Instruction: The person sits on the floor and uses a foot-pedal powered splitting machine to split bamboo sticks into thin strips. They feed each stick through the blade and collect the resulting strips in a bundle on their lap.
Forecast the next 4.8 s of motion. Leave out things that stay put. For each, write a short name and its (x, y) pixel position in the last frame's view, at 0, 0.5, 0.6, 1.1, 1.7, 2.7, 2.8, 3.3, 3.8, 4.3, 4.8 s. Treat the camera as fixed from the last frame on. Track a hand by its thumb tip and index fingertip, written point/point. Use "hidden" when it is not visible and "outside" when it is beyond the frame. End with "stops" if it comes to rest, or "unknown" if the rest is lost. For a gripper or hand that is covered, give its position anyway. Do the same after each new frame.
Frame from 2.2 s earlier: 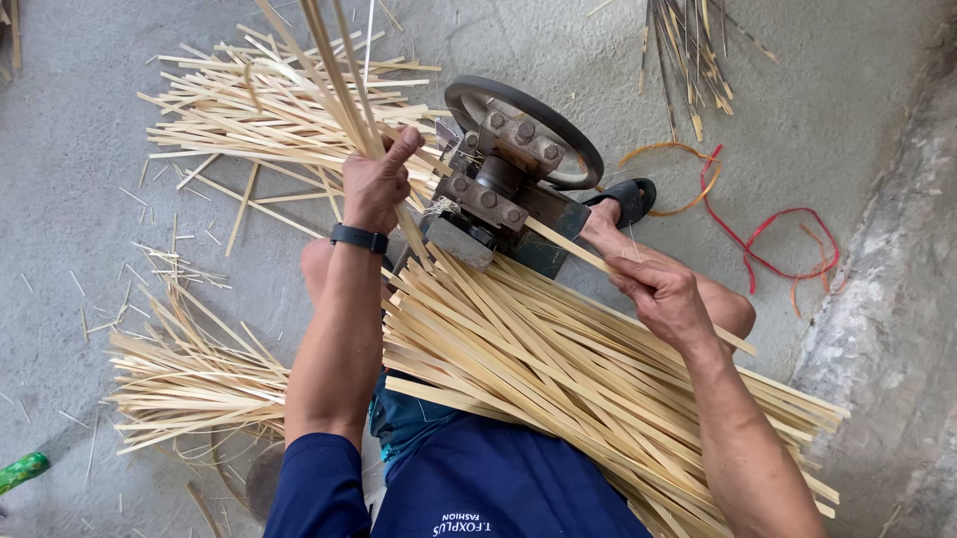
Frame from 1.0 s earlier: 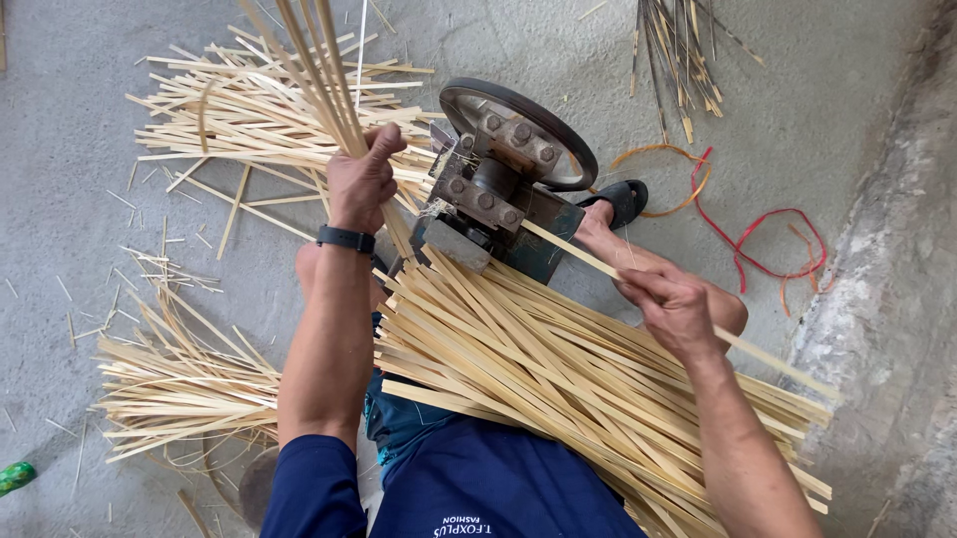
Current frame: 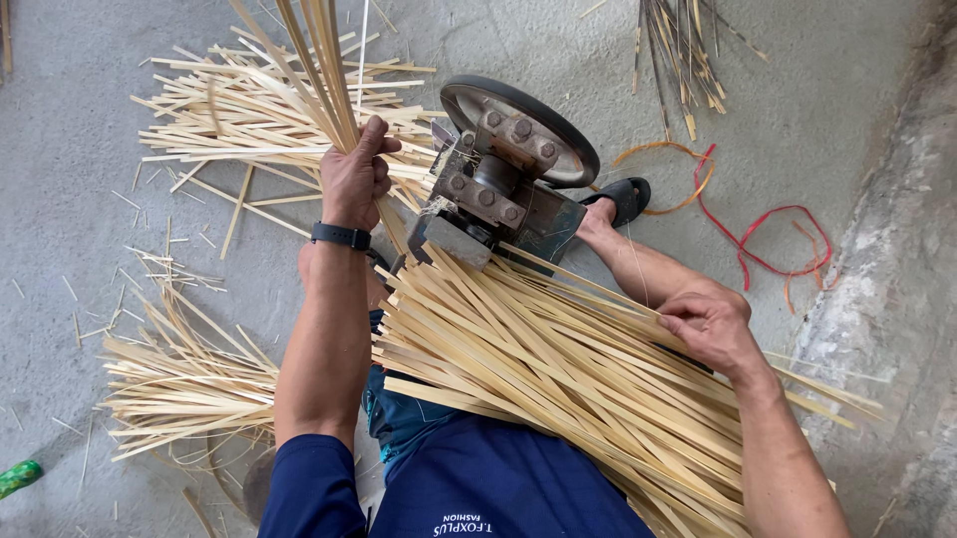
bunch of thin bamboo strips: (332, 102) (339, 100) (346, 98) (354, 98) (281, 96) (319, 88) (341, 98) (334, 98) (316, 98) (354, 105) (296, 93)
flat bamboo stick: (688, 324) (689, 309) (643, 288) hidden hidden hidden hidden hidden hidden hidden hidden
flat bamboo stick: hidden hidden hidden (667, 310) (625, 274) hidden hidden hidden hidden hidden hidden
flat bamboo stick: hidden hidden hidden hidden hidden (625, 269) (573, 243) hidden hidden hidden hidden
flat bamboo stick: hidden hidden hidden hidden hidden hidden hidden hidden (721, 307) (559, 243) hidden
left hand: (376, 120)/(382, 130) (389, 126)/(392, 130) (396, 125)/(398, 126) (390, 126)/(400, 131) (341, 123)/(342, 125) (378, 119)/(381, 129) (398, 129)/(401, 133) (382, 120)/(390, 132) (364, 117)/(371, 131) (406, 130)/(410, 137) (331, 104)/(355, 112)
right hand: (660, 320)/(657, 314) (649, 287)/(647, 276) (626, 282)/(625, 267) (650, 313)/(648, 303) (607, 277)/(612, 259) (617, 270)/(617, 260) (623, 279)/(620, 267) (645, 312)/(642, 314) (689, 297)/(690, 287) (628, 313)/(642, 310) (668, 326)/(666, 318)

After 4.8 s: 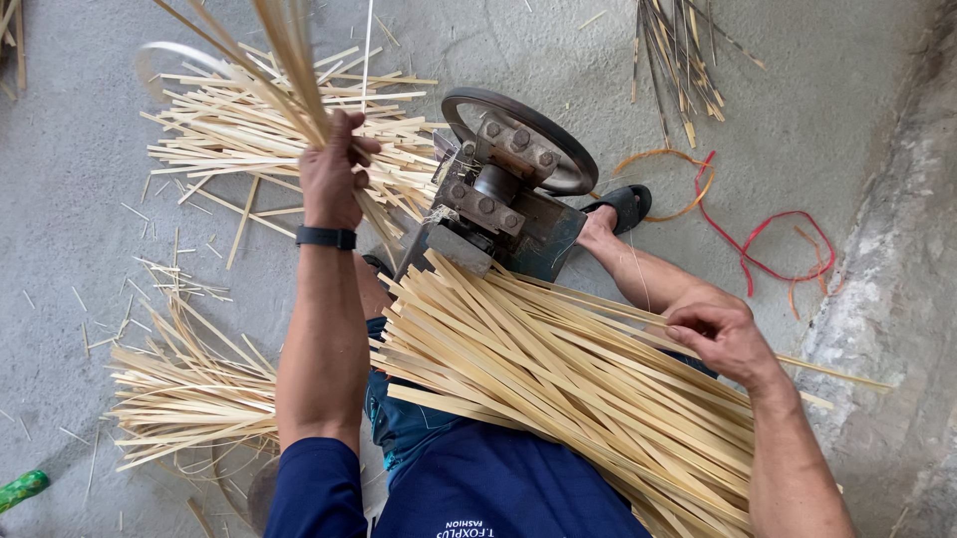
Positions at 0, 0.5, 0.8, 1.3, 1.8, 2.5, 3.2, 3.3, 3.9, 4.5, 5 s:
bunch of thin bamboo strips: (307, 105) (327, 110) (339, 114) (347, 117) (367, 113) (290, 128) (301, 119) (294, 114) (358, 117) (281, 104) (303, 113)
flat bamboo stick: (703, 332) (683, 302) (700, 312) (622, 288) hidden hidden hidden hidden hidden hidden hidden
flat bamboo stick: hidden hidden hidden hidden (689, 335) (594, 270) hidden hidden hidden hidden hidden
flat bamboo stick: hidden hidden hidden hidden hidden hidden (713, 355) (715, 335) (522, 233) (267, 98) hidden
flat bamboo stick: hidden hidden hidden hidden hidden hidden hidden hidden hidden (678, 339) (701, 324)
left hand: (340, 115)/(363, 123) (381, 137)/(386, 142) (392, 142)/(396, 142) (407, 146)/(403, 142) (377, 131)/(419, 146) (325, 131)/(335, 145) (341, 124)/(353, 127) (320, 123)/(351, 121) (407, 140)/(417, 147) (316, 107)/(345, 117) (347, 120)/(355, 139)
right hand: (671, 333)/(669, 325) (668, 299)/(669, 286) (695, 315)/(698, 306) (640, 307)/(641, 290) (648, 330)/(647, 321) (613, 285)/(613, 278) (660, 330)/(655, 327) (690, 322)/(691, 314) (619, 307)/(621, 295) (654, 329)/(649, 322) (668, 307)/(667, 300)

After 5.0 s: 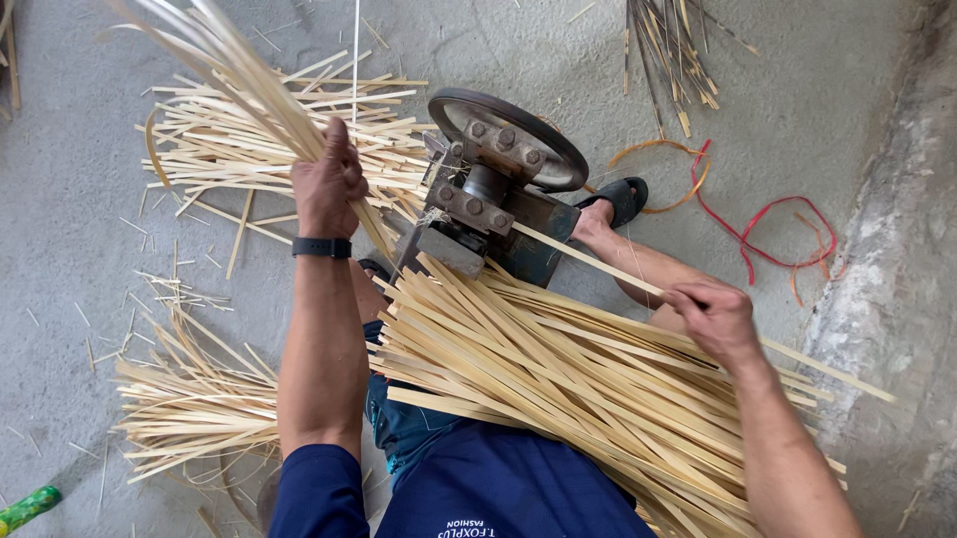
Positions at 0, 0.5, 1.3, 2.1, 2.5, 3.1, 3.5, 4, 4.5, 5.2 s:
bunch of thin bamboo strips: (287, 117) (338, 115) (310, 115) (223, 118) (328, 116) (274, 107) (265, 120) (345, 115) (237, 103) (336, 115)
flat bamboo stick: (703, 311) (418, 172) hidden hidden hidden hidden hidden hidden hidden hidden
flat bamboo stick: hidden hidden hidden (713, 316) (572, 251) hidden hidden hidden hidden hidden
flat bamboo stick: hidden hidden hidden hidden hidden (672, 325) (730, 322) (518, 227) hidden hidden
flat bamboo stick: hidden hidden hidden hidden hidden hidden hidden hidden (695, 308) (425, 174)
left hand: (332, 122)/(343, 140) (389, 132)/(399, 142) (371, 139)/(372, 145) (261, 111)/(292, 119) (378, 139)/(383, 145) (310, 111)/(335, 125) (309, 122)/(326, 137) (390, 135)/(402, 150) (275, 108)/(303, 122) (380, 128)/(391, 145)
right hand: (669, 295)/(667, 287) (628, 324)/(629, 311) (616, 282)/(616, 265) (691, 304)/(688, 299) (636, 286)/(633, 279) (654, 330)/(654, 322) (703, 308)/(703, 302) (630, 315)/(631, 300) (685, 317)/(686, 301) (631, 323)/(638, 310)

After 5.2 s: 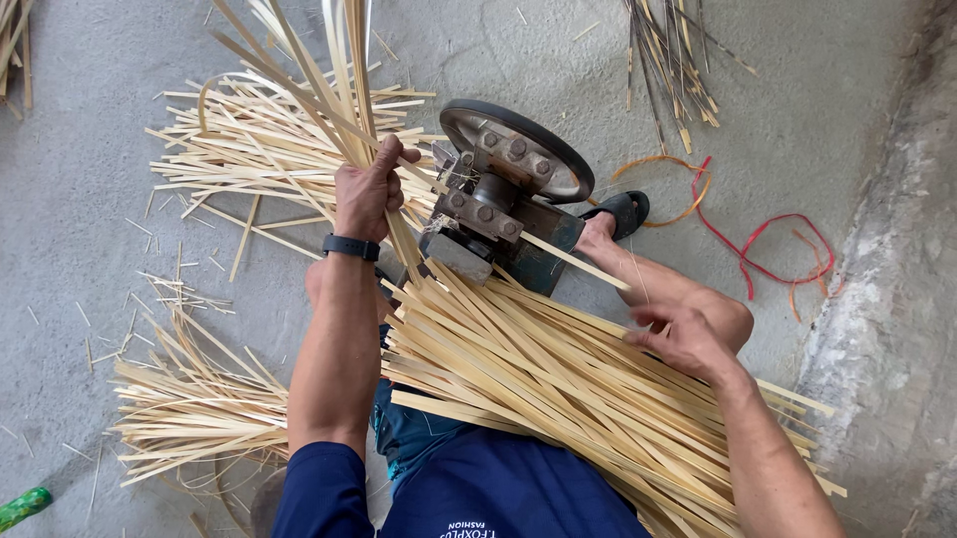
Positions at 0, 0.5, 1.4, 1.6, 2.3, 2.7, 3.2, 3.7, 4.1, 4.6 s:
bunch of thin bamboo strips: (350, 123) (239, 117) (360, 122) (327, 112) (351, 120) (365, 121) (331, 124) (336, 122) (353, 121) (321, 111)
flat bamboo stick: hidden (700, 322) (367, 142) (285, 100) hidden hidden hidden hidden hidden hidden
flat bamboo stick: hidden hidden (665, 345) (688, 340) (596, 273) (367, 136) hidden hidden hidden hidden
flat bamboo stick: hidden hidden hidden hidden hidden (659, 343) (722, 344) (703, 325) (519, 238) (284, 101)
left hand: (392, 137)/(402, 153) (272, 110)/(302, 124) (398, 138)/(409, 160) (361, 125)/(374, 141) (403, 151)/(398, 151) (392, 136)/(406, 151) (368, 139)/(378, 151) (383, 143)/(384, 151) (393, 143)/(401, 150) (355, 128)/(372, 141)
right hand: (631, 335)/(638, 321) (695, 329)/(697, 317) (632, 342)/(633, 331) (655, 334)/(652, 328) (633, 305)/(634, 288) (634, 337)/(633, 330) (691, 340)/(692, 333) (681, 316)/(685, 307) (634, 325)/(635, 307) (677, 335)/(677, 328)

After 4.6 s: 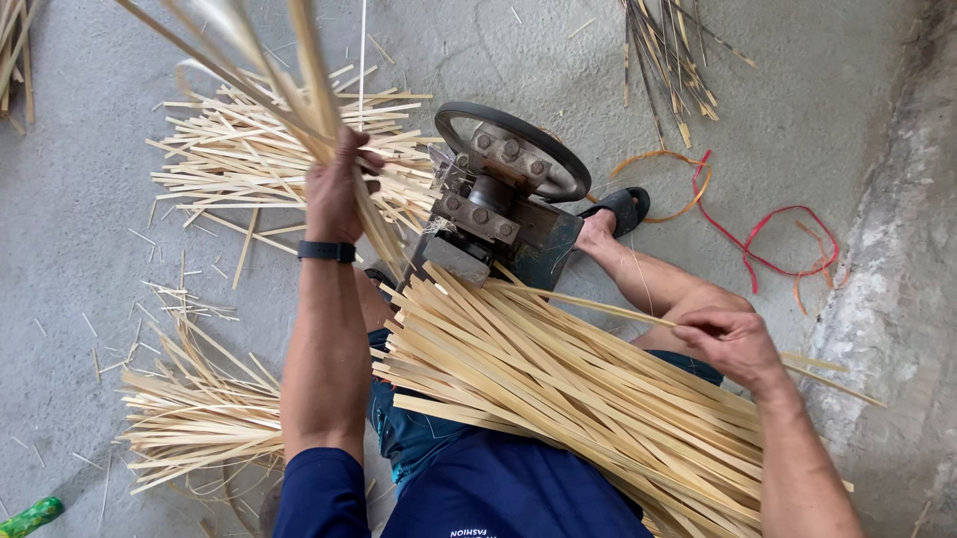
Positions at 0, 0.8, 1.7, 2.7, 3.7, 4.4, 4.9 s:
bunch of thin bamboo strips: (314, 117) (352, 121) (220, 86) (310, 130) (335, 119) (327, 123) (352, 122)
flat bamboo stick: (691, 330) (416, 177) hidden hidden hidden hidden hidden
flat bamboo stick: hidden (666, 321) (641, 300) hidden hidden hidden hidden
flat bamboo stick: hidden hidden hidden (713, 337) (277, 104) hidden hidden
flat bamboo stick: hidden hidden hidden hidden (708, 356) (613, 285) hidden
left hand: (348, 132)/(366, 144) (396, 142)/(410, 163) (266, 76)/(288, 96) (348, 141)/(355, 149) (369, 135)/(380, 149) (384, 147)/(376, 146) (401, 155)/(389, 156)
right hand: (678, 331)/(678, 324) (633, 320)/(635, 306) (625, 302)/(627, 289) (688, 327)/(686, 317) (664, 356)/(659, 348) (639, 306)/(640, 295) (611, 347)/(613, 338)

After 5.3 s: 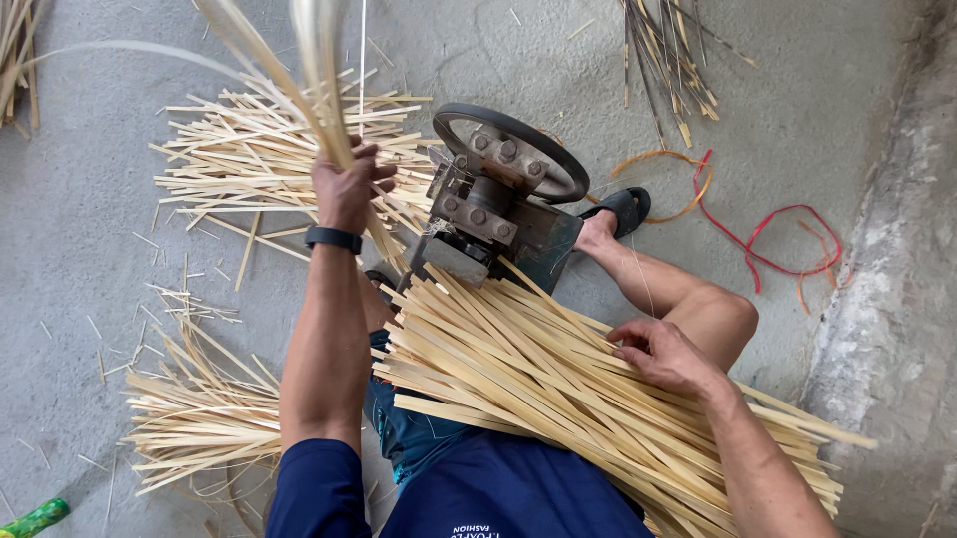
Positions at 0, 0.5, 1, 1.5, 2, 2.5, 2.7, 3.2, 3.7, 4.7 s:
large bundle of bamboo sticks: (589, 398) (589, 398) (589, 398) (589, 398) (589, 398) (567, 377) (552, 354) (552, 354) (528, 369) (521, 355)
bunch of thin bamboo strips: (326, 117) (292, 132) (302, 134) (332, 125) (353, 118) (162, 173) (98, 309) (176, 440) (189, 452) (189, 452)
flat bamboo stick: (688, 374) (751, 402) (743, 331) (704, 319) (391, 161) hidden hidden hidden hidden hidden
left hand: (371, 155)/(354, 137) (338, 147)/(334, 140) (350, 158)/(354, 160) (380, 157)/(376, 155) (395, 143)/(403, 150) (237, 163)/(241, 166) (197, 290)/(187, 295) (255, 388)/(198, 436) (485, 376)/(496, 340) (478, 342)/(483, 308)
right hand: (616, 350)/(611, 343) (659, 358)/(651, 344) (726, 329)/(729, 317) (665, 301)/(663, 295) (617, 306)/(618, 293) (602, 326)/(603, 311) (603, 308)/(599, 298) (614, 305)/(614, 294) (594, 313)/(576, 310) (582, 284)/(580, 264)

